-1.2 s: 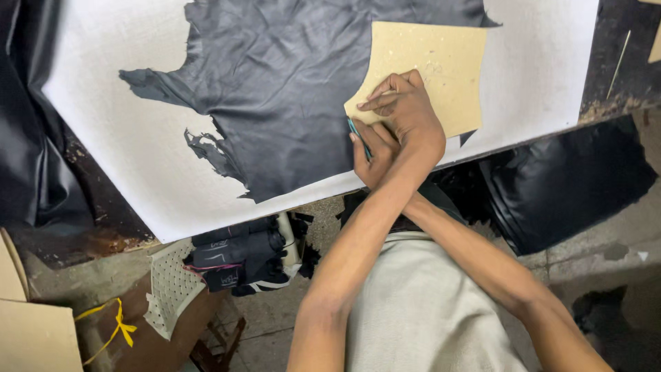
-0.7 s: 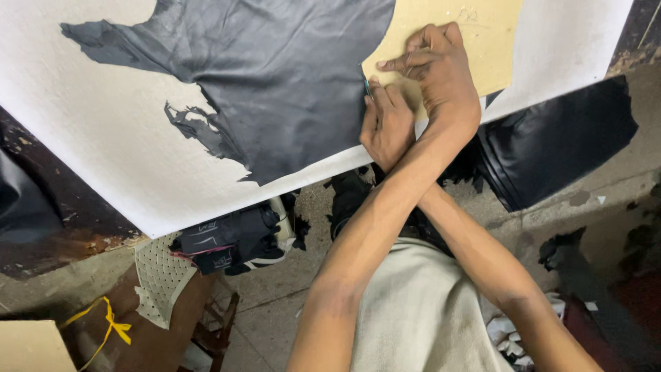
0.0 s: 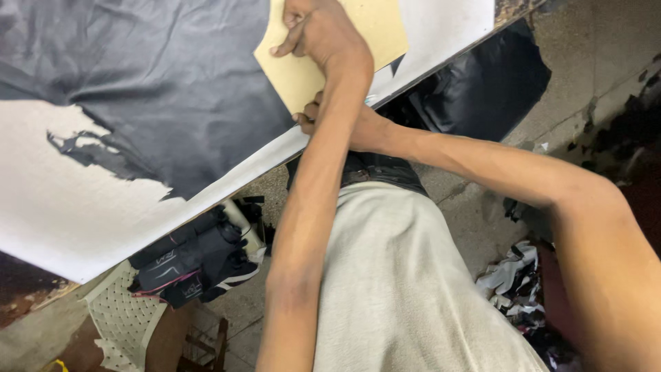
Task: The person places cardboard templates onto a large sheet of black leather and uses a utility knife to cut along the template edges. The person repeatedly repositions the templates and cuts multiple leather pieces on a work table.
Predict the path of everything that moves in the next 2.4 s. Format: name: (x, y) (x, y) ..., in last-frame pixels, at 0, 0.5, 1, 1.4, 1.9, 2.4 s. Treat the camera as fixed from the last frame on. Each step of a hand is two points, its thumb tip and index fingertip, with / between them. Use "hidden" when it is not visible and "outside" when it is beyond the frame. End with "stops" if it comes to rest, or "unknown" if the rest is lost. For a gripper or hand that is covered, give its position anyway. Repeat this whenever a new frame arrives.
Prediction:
tan cardboard template: (330, 43) (368, 3) outside outside outside hidden
teal utility knife: (299, 120) (498, 18) outside outside outside hidden
left hand: (297, 24)/(289, 18) (349, 59)/(293, 21) (390, 43)/(366, 23) (551, 22)/(559, 14) outside (215, 168)/(175, 158)
right hand: (312, 127)/(313, 117) (476, 32)/(459, 19) outside outside outside outside

